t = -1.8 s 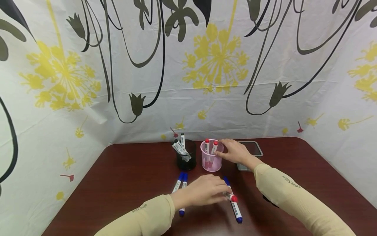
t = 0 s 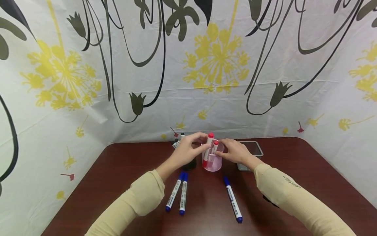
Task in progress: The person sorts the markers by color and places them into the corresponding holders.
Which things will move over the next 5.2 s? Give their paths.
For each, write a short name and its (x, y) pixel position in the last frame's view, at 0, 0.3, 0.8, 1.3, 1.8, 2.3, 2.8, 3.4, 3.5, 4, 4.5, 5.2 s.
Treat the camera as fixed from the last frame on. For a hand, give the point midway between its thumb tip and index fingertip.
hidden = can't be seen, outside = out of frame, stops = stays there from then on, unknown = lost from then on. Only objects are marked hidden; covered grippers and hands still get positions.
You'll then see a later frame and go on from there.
red-capped white marker: (208, 150) (207, 143) (207, 133) (210, 124) (212, 121) (209, 123) (209, 133) (208, 143) (208, 144) (207, 147) (206, 149) (210, 147)
left hand: (214, 142) (212, 136) (212, 124) (215, 116) (217, 113) (214, 115) (214, 125) (213, 136) (213, 137) (211, 139) (206, 134) (199, 145)
right hand: (220, 148) (220, 148) (220, 148) (220, 149) (220, 148) (220, 149) (221, 151) (221, 151) (221, 151) (221, 150) (221, 149) (228, 142)

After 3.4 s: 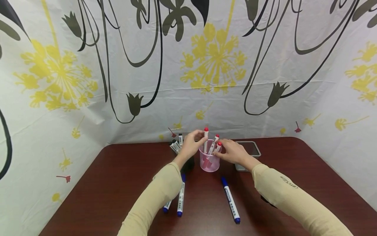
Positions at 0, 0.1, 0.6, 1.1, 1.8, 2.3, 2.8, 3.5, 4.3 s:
blue-capped white marker: (167, 207) (167, 207) (167, 207) (167, 207) (167, 207) (167, 207) (167, 207) (170, 198) (171, 197)
left hand: (210, 136) (210, 137) (209, 140) (203, 135) (196, 145) (189, 159) (183, 176) (179, 195) (178, 199)
right hand: (219, 151) (219, 151) (218, 150) (219, 150) (225, 143) (243, 137) (255, 142) (256, 148) unknown

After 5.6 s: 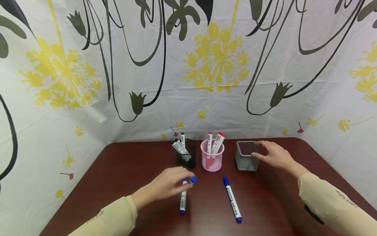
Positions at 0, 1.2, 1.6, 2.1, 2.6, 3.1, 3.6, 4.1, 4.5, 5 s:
blue-capped white marker: (190, 180) (216, 156) (223, 145) (229, 138) (235, 131) (241, 129) (246, 130) (246, 133) (246, 139) (245, 152)
left hand: (197, 183) (220, 155) (228, 143) (234, 135) (240, 126) (246, 124) (251, 125) (252, 128) (251, 134) (251, 142)

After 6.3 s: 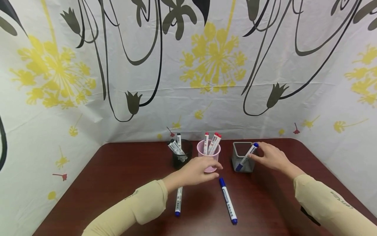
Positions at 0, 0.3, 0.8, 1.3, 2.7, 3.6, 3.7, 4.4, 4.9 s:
blue-capped white marker: (179, 197) (179, 197) (179, 197) (179, 196) (206, 180) (220, 151) (222, 149) (232, 138) (235, 135)
left hand: (223, 172) (211, 182) (190, 193) (184, 201) (214, 178) (227, 147) (229, 145) (240, 133) (243, 129)

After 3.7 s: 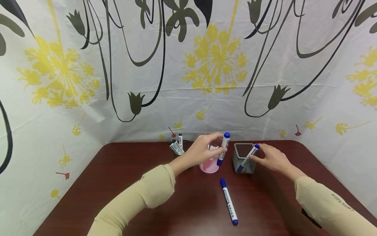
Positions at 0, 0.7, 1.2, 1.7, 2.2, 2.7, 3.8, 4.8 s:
blue-capped white marker: (223, 149) (234, 138) (236, 135) (242, 133) (245, 133) (246, 141) (241, 156) (241, 156)
left hand: (231, 145) (241, 134) (244, 129) (249, 127) (252, 127) (253, 134) (249, 146) (247, 175)

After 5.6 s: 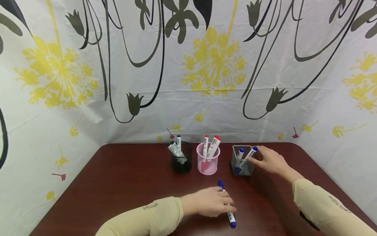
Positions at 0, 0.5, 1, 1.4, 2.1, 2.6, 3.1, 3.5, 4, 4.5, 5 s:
blue-capped white marker: (227, 204) (225, 204) (228, 207) (236, 203) (236, 183) (233, 172) (237, 157) (240, 143) (243, 132) (246, 129) (246, 129)
left hand: (233, 211) (232, 214) (235, 214) (240, 204) (243, 183) (241, 168) (244, 152) (246, 138) (250, 126) (253, 123) (252, 121)

